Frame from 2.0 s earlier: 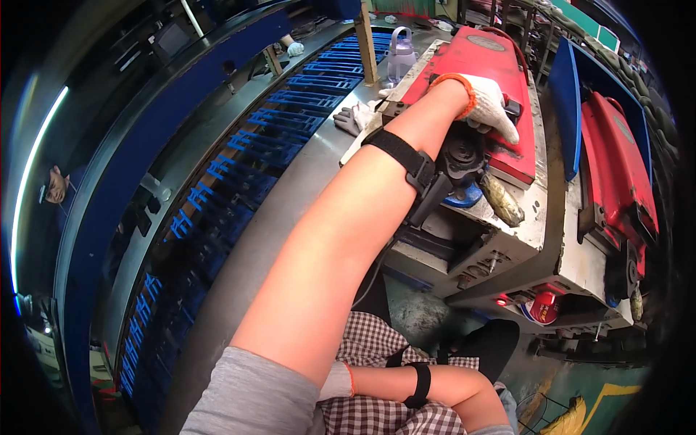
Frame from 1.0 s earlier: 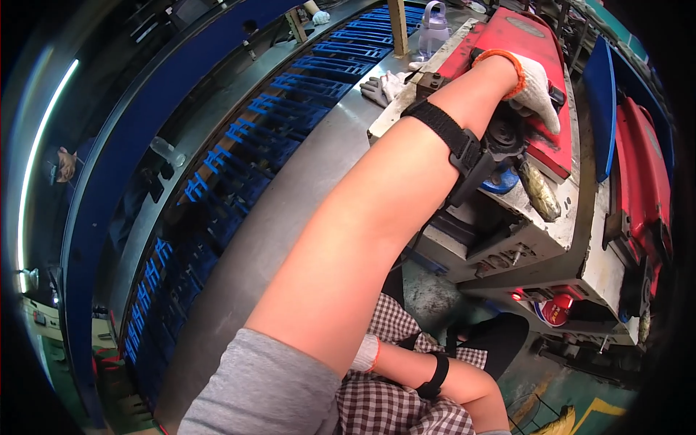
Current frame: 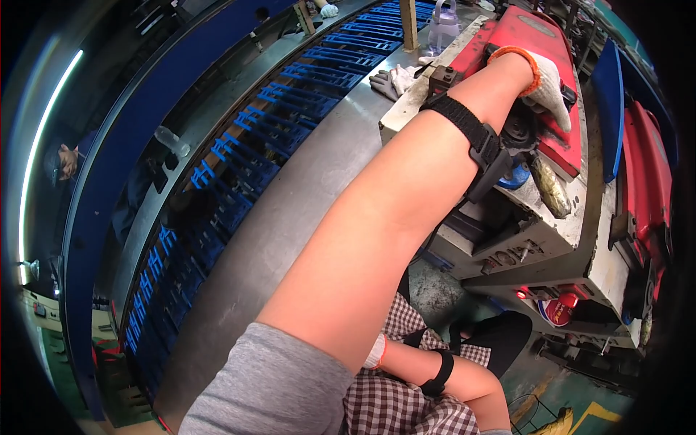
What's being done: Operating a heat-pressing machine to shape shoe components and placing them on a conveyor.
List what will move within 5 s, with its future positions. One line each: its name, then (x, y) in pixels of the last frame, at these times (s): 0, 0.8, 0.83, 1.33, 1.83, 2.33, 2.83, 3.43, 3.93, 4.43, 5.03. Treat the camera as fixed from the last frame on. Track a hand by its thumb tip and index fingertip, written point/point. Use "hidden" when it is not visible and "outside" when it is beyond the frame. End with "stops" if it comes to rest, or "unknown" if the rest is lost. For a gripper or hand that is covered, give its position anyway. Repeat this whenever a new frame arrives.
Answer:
red press lid with black handle: (531, 74) (531, 74) (531, 74) (531, 74) (531, 74) (531, 74) (531, 74) (538, 69) (573, 12) outside outside
cam latch lever with taped handle: (537, 165) (537, 165) (537, 165) (529, 161) (530, 163) (530, 163) (530, 163) (484, 144) (492, 145) stops
black leather shoe on last: hidden hidden hidden hidden hidden hidden hidden hidden (523, 76) (525, 79) (462, 62)
left hand: (561, 138)/(535, 111) (564, 137)/(534, 110) (566, 136)/(533, 111) (565, 134)/(534, 110) (563, 135)/(533, 110) (564, 135)/(533, 110) (567, 136)/(532, 110) (564, 112)/(541, 93) unknown
right hand: (301, 341)/(290, 335) (405, 299)/(401, 289) (440, 283)/(438, 271) (533, 167)/(535, 161) (534, 168)/(536, 160) (534, 168)/(537, 161) (534, 169)/(532, 163) (439, 182)/(465, 126) (534, 84)/(548, 70) (524, 59)/(535, 63) (523, 80)/(491, 54)

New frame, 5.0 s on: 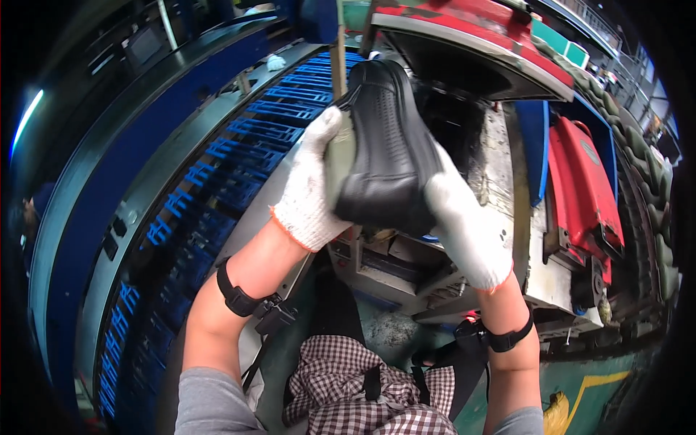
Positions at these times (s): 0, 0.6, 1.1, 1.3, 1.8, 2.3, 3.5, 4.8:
red press lid with black handle: (473, 38) (473, 38) (473, 38) (473, 38) (473, 38) (473, 38) (488, 44) (457, 118)
black leather shoe on last: (383, 147) (237, 175) (230, 171) stops
black leather shoe on last: hidden (146, 259) (146, 259) (146, 259) (163, 252) (205, 216) (446, 119) hidden
left hand: (324, 105)/(378, 112) (236, 157)/(235, 162) (228, 155)/(209, 168) (190, 180)/(163, 183) (142, 240)/(151, 244) (170, 226)/(204, 208) (502, 1)/outside (477, 166)/(454, 164)
right hand: (434, 172)/(410, 132) (472, 205)/(475, 186) (469, 217)/(474, 188) (470, 213)/(475, 188) (472, 212)/(471, 188) (446, 191)/(434, 165) (424, 109)/(446, 102) (387, 248)/(335, 229)

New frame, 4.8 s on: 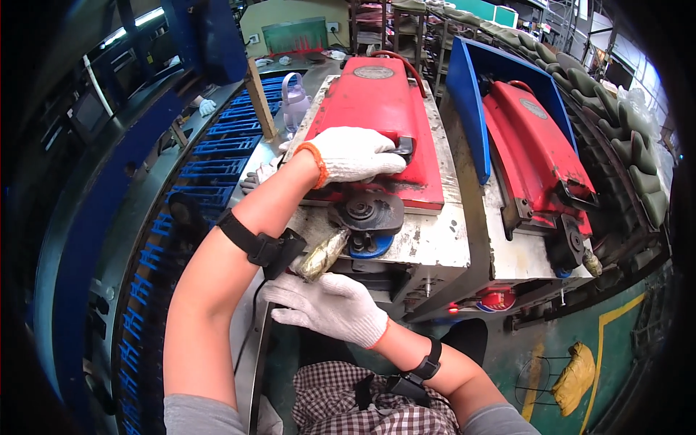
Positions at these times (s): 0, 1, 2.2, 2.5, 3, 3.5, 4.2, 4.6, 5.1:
red press lid with black handle: (372, 122) (389, 123) stops
red press lid with black handle: (535, 147) (535, 147) (535, 147) (535, 147) (535, 147) (535, 147) (535, 150) (548, 146) (590, 89)
cam latch lever with taped handle: (584, 251) (580, 253) (578, 249) (577, 249) (579, 248) (578, 248) (580, 255) (572, 263) (572, 263)
left hand: (402, 166)/(381, 169) (397, 154)/(384, 146) (542, 216)/(558, 173) (552, 219)/(572, 191) (552, 223)/(571, 191) (555, 222)/(570, 189) (552, 220)/(570, 188) (568, 200)/(582, 162) (598, 91)/(601, 59)
right hand: (326, 277)/(275, 269) (586, 243)/(587, 242) (587, 238)/(583, 241) (586, 239)/(582, 242) (589, 237)/(583, 243) (589, 235)/(583, 242) (582, 257)/(586, 245) (588, 259)/(583, 253) (536, 177)/(547, 154)

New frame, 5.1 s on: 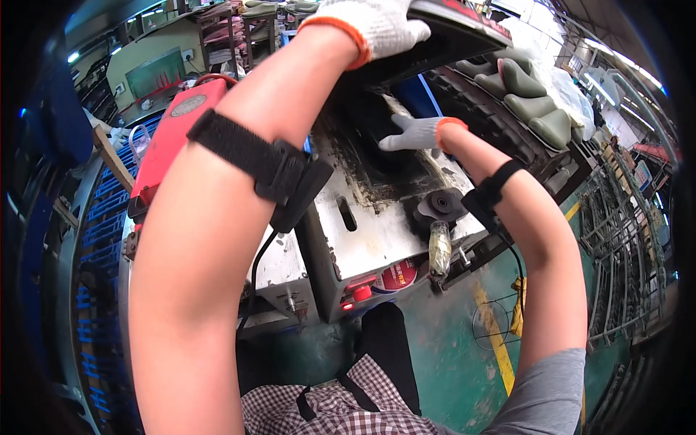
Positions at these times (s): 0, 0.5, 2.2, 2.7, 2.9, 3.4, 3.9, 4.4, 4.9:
red press lid with black handle: (435, 33) (420, 19) (400, 32) (400, 32) (400, 32) (400, 32) (400, 32) (414, 22) (413, 26)
black leather shoe on last: (383, 136) (406, 131) (91, 311) stops
black leather shoe on last: hidden hidden (116, 427) (120, 418) (119, 418) (119, 368) (391, 167) (377, 132) (380, 143)
left hand: (416, 25)/outside (390, 15)/outside (79, 353)/(78, 366) (115, 425)/(105, 416) (108, 425)/(106, 420) (110, 417)/(104, 358) (312, 162)/(289, 99) outside outside
right hand: (381, 147)/(397, 117) (427, 101)/(411, 125) (378, 212)/(373, 200) (359, 223)/(357, 211) (352, 225)/(351, 214) (262, 347)/(236, 298) (423, 150)/(381, 126) (368, 129)/(379, 103) (369, 145)/(377, 114)

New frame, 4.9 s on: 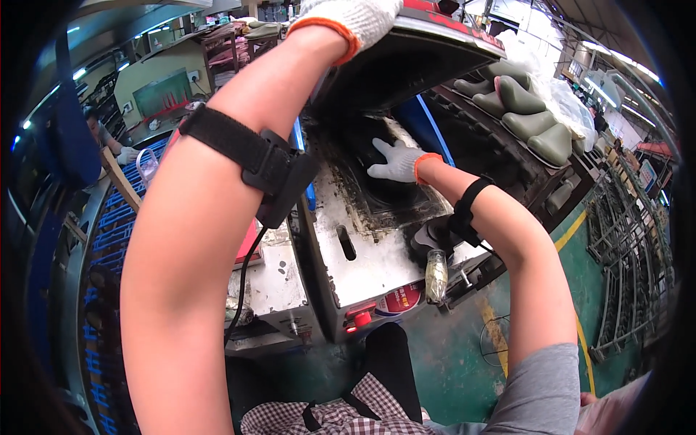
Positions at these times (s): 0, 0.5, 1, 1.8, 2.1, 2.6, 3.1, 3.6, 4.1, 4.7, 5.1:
red press lid with black handle: (408, 49) (421, 99) (385, 143) (376, 142) stops
cam latch lever with taped handle: (436, 257) (436, 262) (434, 253) (460, 234) stops
left hand: (388, 2)/(371, 9) (390, 88)/(381, 52) (363, 206)/(369, 164) (361, 220)/(350, 183) (199, 237)/(188, 227) (209, 239)/(197, 229) (209, 237)/(198, 226) (211, 236)/(197, 226) (215, 234)/(204, 222) (216, 232)/(205, 221) (214, 231)/(199, 222)
right hand: (369, 172)/(377, 139) (427, 260)/(422, 223) (417, 289)/(411, 275) (424, 201)/(423, 176) (424, 194)/(425, 179) (414, 190)/(419, 182) (417, 189)/(422, 182) (415, 188)/(420, 181) (418, 187)/(426, 181) (418, 187)/(424, 176) (410, 186)/(418, 177)

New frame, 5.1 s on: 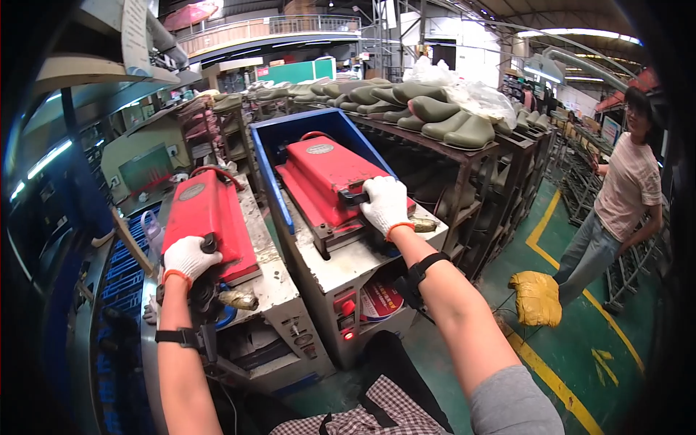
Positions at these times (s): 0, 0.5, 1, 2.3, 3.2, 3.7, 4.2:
red press lid with black handle: (204, 223) (204, 223) (199, 227) (170, 175) stops
cam latch lever with taped handle: (220, 297) (220, 297) (201, 312) stops
black leather shoe on last: hidden hidden hidden (202, 243) (113, 379) stops
left hand: (220, 259)/(206, 256) (220, 254)/(207, 257) (222, 256)/(210, 255) (138, 272)/(147, 262) (112, 368)/(104, 384) unknown
right hand: (363, 202)/(367, 194) (272, 260)/(272, 238) (197, 334)/(197, 315) (207, 209)/(202, 219) (319, 220)/(316, 202) (320, 238)/(317, 227) (260, 290)/(254, 279)

